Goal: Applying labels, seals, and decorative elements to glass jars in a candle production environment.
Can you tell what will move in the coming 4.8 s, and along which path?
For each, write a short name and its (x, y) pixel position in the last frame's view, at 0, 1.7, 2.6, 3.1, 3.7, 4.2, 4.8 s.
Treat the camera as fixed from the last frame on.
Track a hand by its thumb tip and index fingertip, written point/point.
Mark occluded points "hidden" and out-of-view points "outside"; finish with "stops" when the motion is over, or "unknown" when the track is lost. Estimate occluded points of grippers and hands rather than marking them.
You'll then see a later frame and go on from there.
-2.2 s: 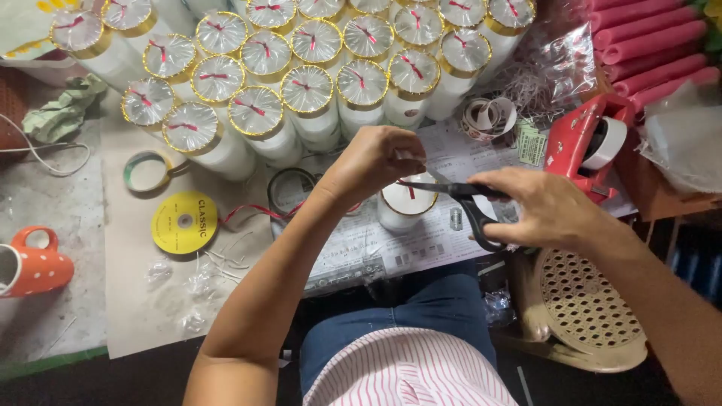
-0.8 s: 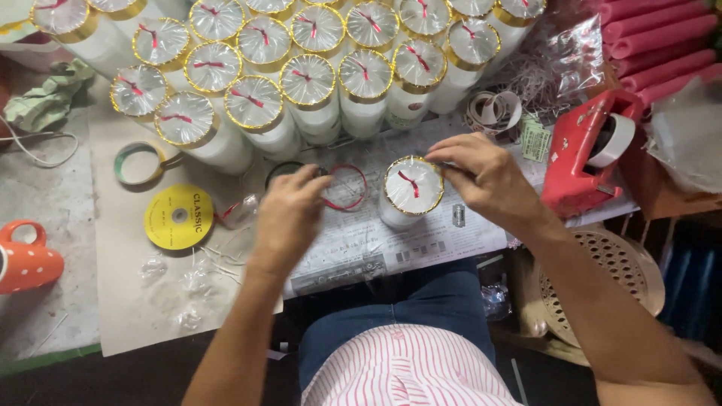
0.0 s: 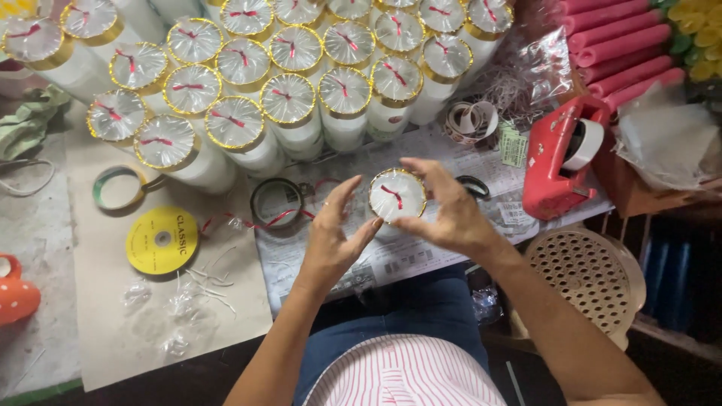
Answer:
wrapped candle jar with gold rim and red ribbon: (398, 197) outside (94, 86) (86, 85) stops
open glass jar with white candle: hidden hidden outside (122, 4) (180, 44) (284, 114) (399, 202)
left hand: (379, 221)/(360, 178) (3, 49)/outside (74, 100)/(53, 69) outside outside (292, 143)/(242, 60) (407, 234)/(393, 152)
right hand: (393, 226)/(401, 163) (497, 219)/(488, 196) unknown

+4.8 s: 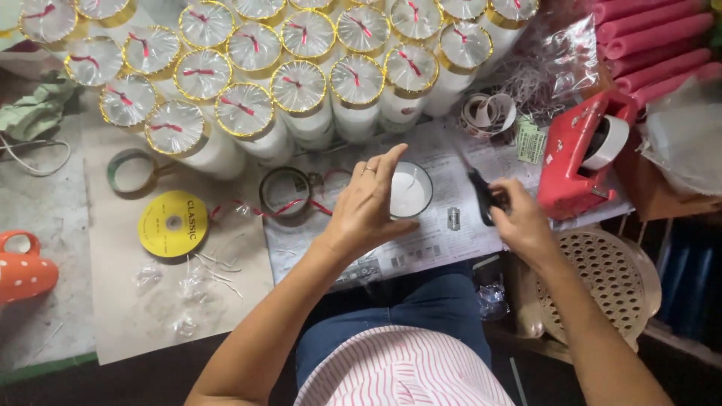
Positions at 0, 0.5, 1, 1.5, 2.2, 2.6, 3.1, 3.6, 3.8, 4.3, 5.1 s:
black scissors: (483, 192) (467, 208) (465, 210) (500, 206) (487, 195) (491, 200) (497, 207) stops
left hand: (411, 225)/(401, 141) (429, 177)/(422, 174) (429, 169)/(415, 174) (343, 262)/(339, 255) (302, 333)/(307, 335) (324, 319)/(318, 289) (350, 302)/(350, 273) (352, 287)/(350, 267) (352, 288)/(350, 267) (359, 287)/(359, 265) (358, 287)/(357, 267)
right hand: (490, 213)/(490, 187) (491, 242)/(489, 193) (484, 237)/(478, 197) (516, 228)/(512, 202) (488, 201)/(485, 180) (427, 171)/(420, 149) (392, 164)/(398, 173) (528, 163)/(527, 161) (529, 164)/(524, 167) (525, 175)/(514, 175) (520, 169)/(515, 168)

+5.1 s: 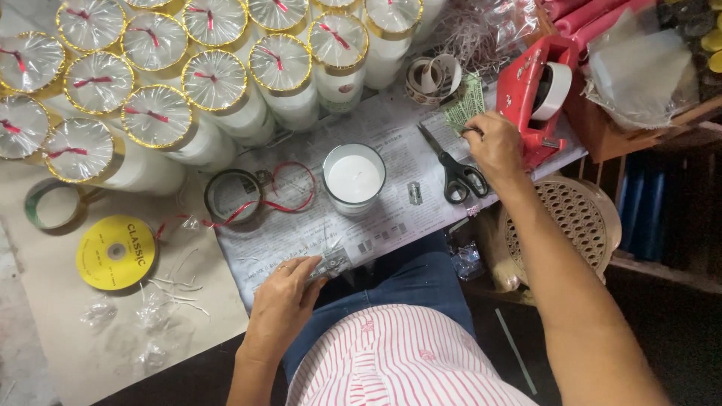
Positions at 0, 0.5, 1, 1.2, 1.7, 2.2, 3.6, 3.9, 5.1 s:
open glass jar with white candle: (353, 178) (353, 178) (353, 178) (355, 173) (356, 200) (352, 207) (342, 202) (346, 204) (331, 208)
green printed paper label: (459, 117) (384, 255) (412, 225) (428, 229) (369, 236) (362, 235) (355, 235) (361, 235) (354, 237)
left hand: (323, 281)/(318, 260) (381, 258)/(378, 251) (354, 229)/(316, 183) (375, 214)/(337, 153) (345, 194)/(363, 184) (368, 243)/(349, 196) (361, 243)/(340, 196) (368, 244)/(341, 197) (354, 243)/(333, 198)
right hand: (470, 130)/(466, 130) (386, 252)/(381, 254) (431, 221)/(425, 217) (448, 223)/(450, 221) (388, 227)/(392, 223) (379, 226)/(384, 223) (541, 158)/(543, 159) (451, 202)/(448, 207) (387, 241)/(384, 190)

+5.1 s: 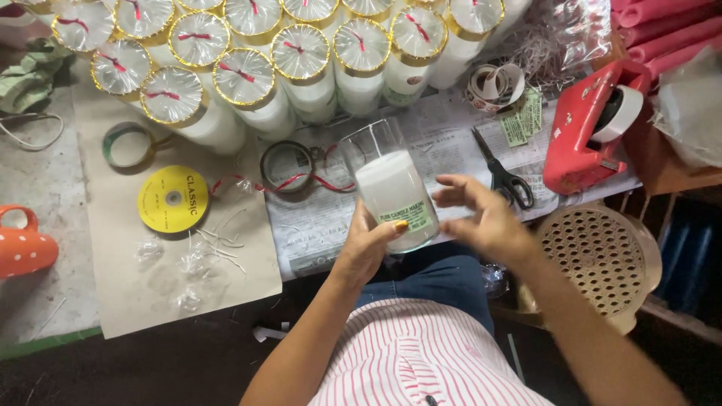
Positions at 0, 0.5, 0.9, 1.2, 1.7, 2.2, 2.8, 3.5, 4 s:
open glass jar with white candle: (390, 187) (396, 186) (393, 184) (396, 185) (399, 176) (383, 187) (375, 184) (397, 151) (399, 148)
green printed paper label: (404, 220) (431, 209) (423, 204) (426, 205) (432, 193) (437, 193) (421, 192) hidden hidden
left hand: (405, 225)/(389, 181) (411, 226)/(383, 176) (411, 220)/(384, 172) (414, 221)/(385, 169) (420, 213)/(386, 166) (424, 223)/(363, 170) (410, 221)/(353, 167) (414, 182)/(382, 129) (464, 231)/(460, 232)
right hand: (434, 230)/(438, 183) (435, 231)/(441, 164) (614, 157)/(616, 160) (610, 152)/(613, 150) (536, 194)/(537, 197) (443, 209)/(439, 230) (405, 214)/(426, 229) (507, 118)/(504, 113) (496, 67)/(498, 63)

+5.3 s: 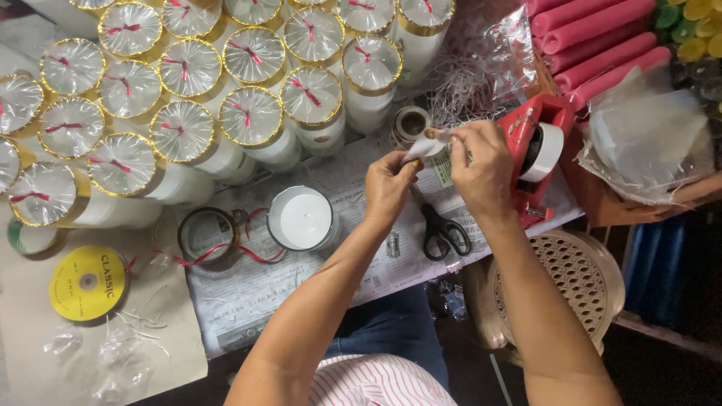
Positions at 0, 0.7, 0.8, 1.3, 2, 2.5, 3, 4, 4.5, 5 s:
open glass jar with white candle: (303, 220) (303, 220) (303, 220) (303, 220) (324, 220) (317, 273) (322, 267) (316, 230) stops
green printed paper label: hidden hidden hidden hidden (331, 256) (332, 301) (337, 294) hidden hidden hidden
curled white sticker strip: (425, 143) (411, 140) stops
small round sticker: (432, 133) (386, 242) (378, 253) (369, 275) (387, 262) (333, 259) (330, 260) hidden hidden hidden
gold tape roll: (206, 236) (206, 236) (206, 236) (206, 236) (206, 236) (206, 236) (206, 236) (207, 232) (233, 305) (305, 331)
left hand: (418, 164)/(419, 156) (383, 249)/(389, 240) (379, 260)/(383, 250) (361, 280)/(364, 271) (321, 208)/(318, 178) (294, 231)/(322, 232) (302, 229)/(328, 223) (217, 264)/(217, 250) (208, 316)/(223, 301) (280, 336)/(295, 322)
right hand: (457, 138)/(452, 137) (402, 251)/(393, 246) (406, 255)/(401, 248) (372, 277)/(373, 270) (396, 263)/(395, 260) (340, 257)/(340, 257) (329, 261)/(340, 250) (314, 261)/(345, 199) (354, 269)/(362, 241) (331, 323)/(319, 309)

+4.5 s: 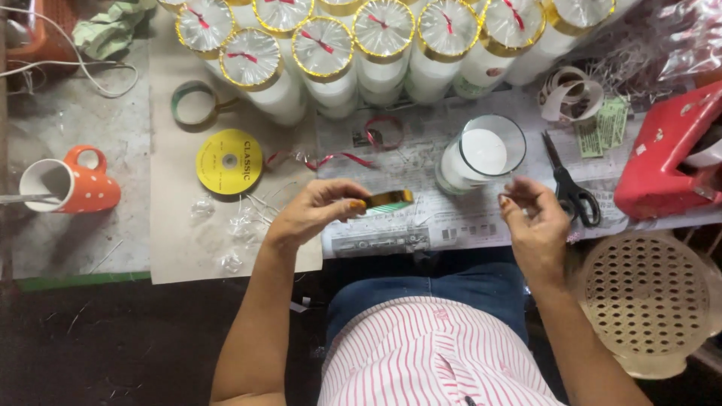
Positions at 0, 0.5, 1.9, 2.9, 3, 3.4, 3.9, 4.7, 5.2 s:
gold tape roll: (384, 203) (448, 243) (453, 225) (442, 232) (443, 232) (440, 230) (431, 206) (399, 147) (404, 144)
left hand: (363, 205)/(373, 198) (425, 240)/(437, 234) (460, 252)/(454, 246) (445, 240)/(442, 238) (447, 243)/(444, 239) (447, 240)/(442, 235) (446, 232)/(432, 235) (431, 174)/(404, 183) (436, 171)/(408, 179)
right hand: (497, 202)/(512, 178) (474, 242)/(458, 230) (489, 228)/(486, 220) (476, 230)/(471, 225) (473, 230)/(471, 227) (476, 234)/(471, 233) (512, 200)/(519, 204) (523, 186)/(532, 192) (527, 183)/(534, 188)

